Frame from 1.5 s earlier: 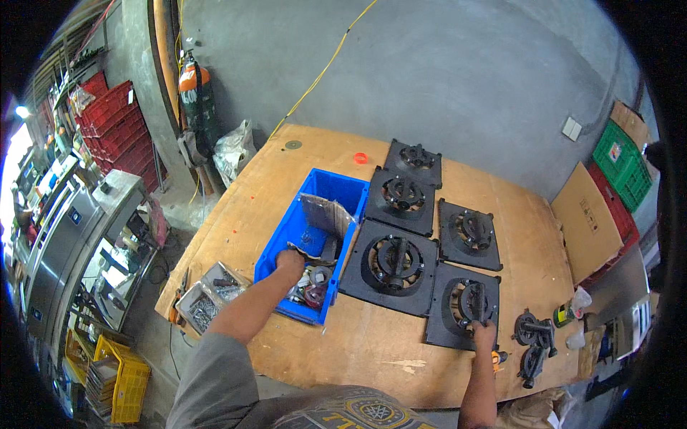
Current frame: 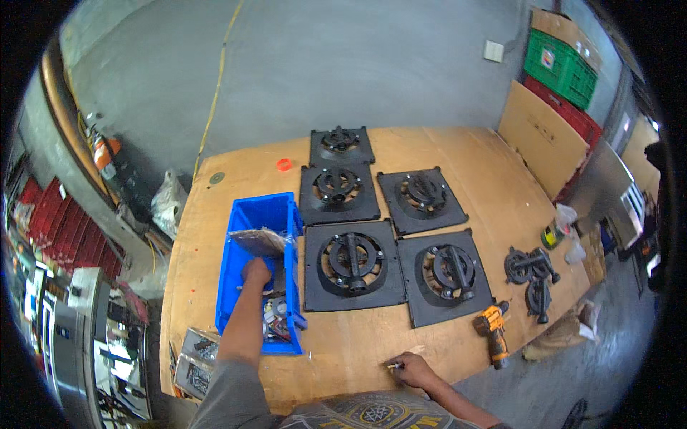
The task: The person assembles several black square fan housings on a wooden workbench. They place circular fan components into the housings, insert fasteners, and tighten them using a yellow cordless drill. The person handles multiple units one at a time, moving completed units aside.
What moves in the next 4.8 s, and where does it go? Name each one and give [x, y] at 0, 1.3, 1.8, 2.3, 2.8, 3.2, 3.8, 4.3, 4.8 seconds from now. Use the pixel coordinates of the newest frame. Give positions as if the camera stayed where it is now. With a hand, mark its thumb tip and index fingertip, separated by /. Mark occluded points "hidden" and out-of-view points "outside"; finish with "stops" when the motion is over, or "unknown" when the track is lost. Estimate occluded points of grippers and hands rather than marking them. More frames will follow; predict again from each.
round silver slotted disc: hidden hidden hidden hidden hidden hidden [336, 315] [369, 335] [345, 306]
small brass threaded fitting: [393, 366] [374, 337] [365, 334] [366, 333] [365, 333] [365, 334] [355, 326] [380, 338] [348, 308]
left hand: [265, 268]/[263, 267] [319, 279]/[309, 274] [271, 252]/[262, 254] [264, 258]/[264, 241] [278, 248]/[277, 247] [266, 248]/[269, 245] [340, 322]/[329, 304] [377, 350]/[358, 321] [346, 297]/[347, 306]
right hand: [389, 373]/[388, 362] [370, 343]/[371, 335] [364, 335]/[365, 328] [365, 335]/[365, 327] [364, 333]/[364, 327] [364, 335]/[364, 329] [354, 329]/[353, 322] [376, 345]/[369, 332] [348, 306]/[350, 306]

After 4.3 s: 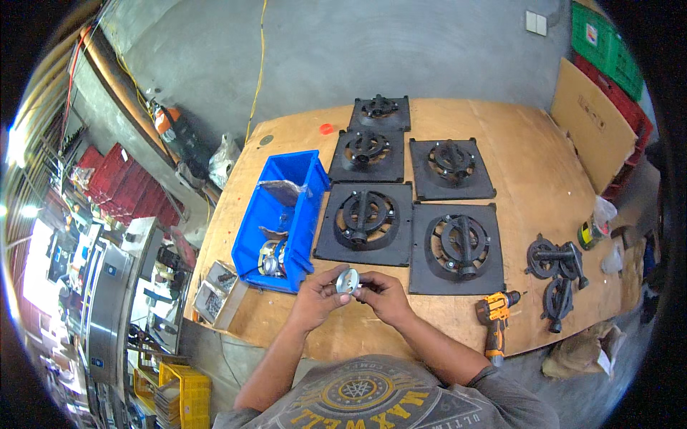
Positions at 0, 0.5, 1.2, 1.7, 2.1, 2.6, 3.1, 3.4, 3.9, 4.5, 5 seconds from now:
black square housing with ring and tube: [365, 221] [365, 221] [365, 221] [367, 220] [367, 244] [374, 269] stops
round silver slotted disc: [348, 282] [349, 259] [354, 244] [355, 247] [363, 276] [383, 303] stops
small brass threaded fitting: [359, 287] [352, 260] [350, 250] [351, 252] [360, 282] [382, 312] [385, 309] [398, 327] [402, 330] [379, 310] [382, 306]
left hand: [349, 297]/[343, 267] [350, 249]/[351, 258] [351, 236]/[352, 247] [359, 234]/[352, 245] [366, 262]/[359, 275] [381, 295]/[376, 302] [382, 292]/[376, 298] [385, 294]/[378, 296] [384, 292]/[378, 294] [380, 291]/[377, 295] [378, 294]/[376, 295]
right hand: [352, 293]/[350, 280] [351, 258]/[354, 259] [351, 248]/[352, 249] [354, 249]/[351, 250] [363, 278]/[358, 279] [385, 307]/[379, 309] [381, 312]/[380, 307] [404, 332]/[390, 322] [409, 334]/[394, 322] [379, 309]/[380, 308] [383, 305]/[377, 307]

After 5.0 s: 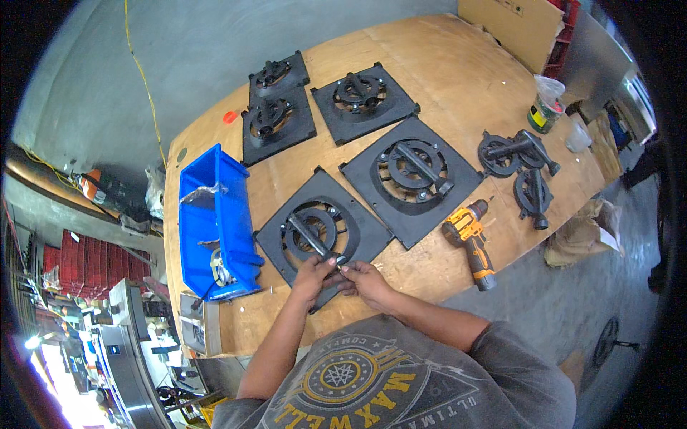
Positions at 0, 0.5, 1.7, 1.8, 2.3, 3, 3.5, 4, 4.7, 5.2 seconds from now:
small brass threaded fitting: [342, 268] [340, 270] [342, 271] [342, 268] [342, 269] [343, 271] [344, 271] [343, 269] [350, 267] [356, 263]
left hand: [333, 258]/[334, 259] [332, 261]/[332, 259] [334, 262]/[333, 259] [333, 261]/[332, 259] [333, 262]/[332, 259] [334, 262]/[333, 260] [334, 262]/[333, 260] [335, 262]/[335, 259] [339, 269]/[326, 259] [339, 275]/[356, 251]
right hand: [343, 267]/[339, 271] [337, 274]/[335, 272] [343, 266]/[340, 274] [344, 266]/[342, 272] [343, 266]/[342, 271] [344, 265]/[339, 276] [343, 263]/[342, 278] [343, 264]/[344, 279] [347, 264]/[355, 267] [353, 266]/[358, 268]

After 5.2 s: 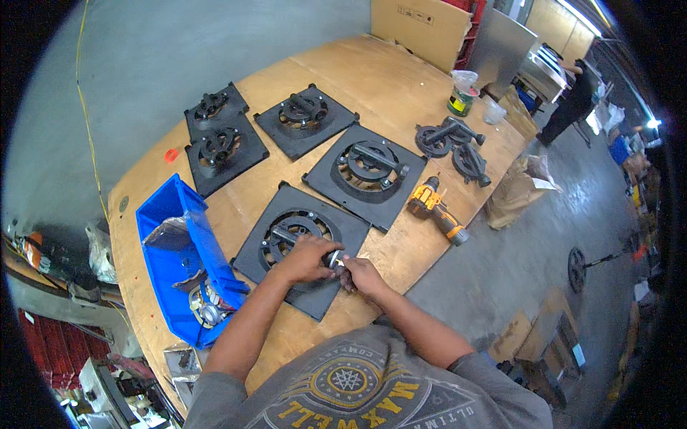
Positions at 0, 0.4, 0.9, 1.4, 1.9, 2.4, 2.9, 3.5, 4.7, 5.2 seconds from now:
right hand: [340, 264]/[343, 267] [345, 260]/[342, 271] [343, 260]/[351, 267] [342, 256]/[343, 271] [343, 260]/[350, 266] [345, 257]/[350, 264] [343, 258]/[344, 266] [332, 260]/[336, 266] [329, 265]/[333, 261] [327, 259]/[329, 267]

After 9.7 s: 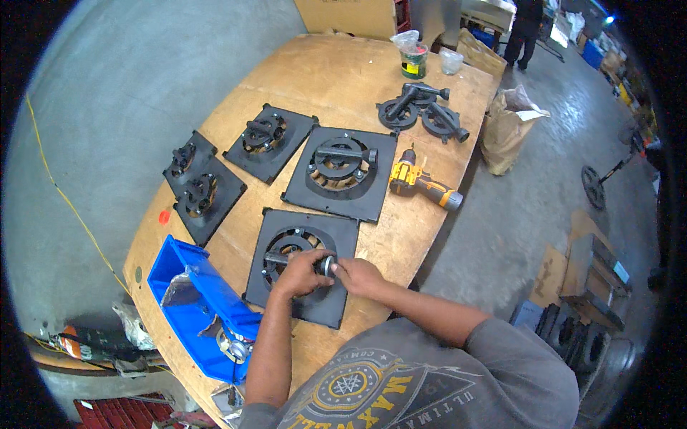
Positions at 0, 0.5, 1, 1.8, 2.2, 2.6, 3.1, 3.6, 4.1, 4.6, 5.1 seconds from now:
left hand: [330, 284]/[331, 255] [332, 284]/[333, 256] [334, 281]/[329, 247] [204, 287]/[200, 288] [201, 290]/[201, 293] [216, 298]/[214, 298] [209, 292]/[208, 290] [205, 285]/[203, 284] [216, 279]/[215, 267] [220, 289]/[221, 283] [210, 279]/[211, 273]
right hand: [332, 268]/[340, 271] [333, 264]/[336, 274] [357, 261]/[357, 266] [391, 244]/[392, 228] [392, 243]/[394, 228] [391, 243]/[394, 228] [391, 243]/[394, 228] [391, 242]/[395, 226] [394, 241]/[398, 226] [400, 249]/[403, 232] [395, 244]/[400, 228]

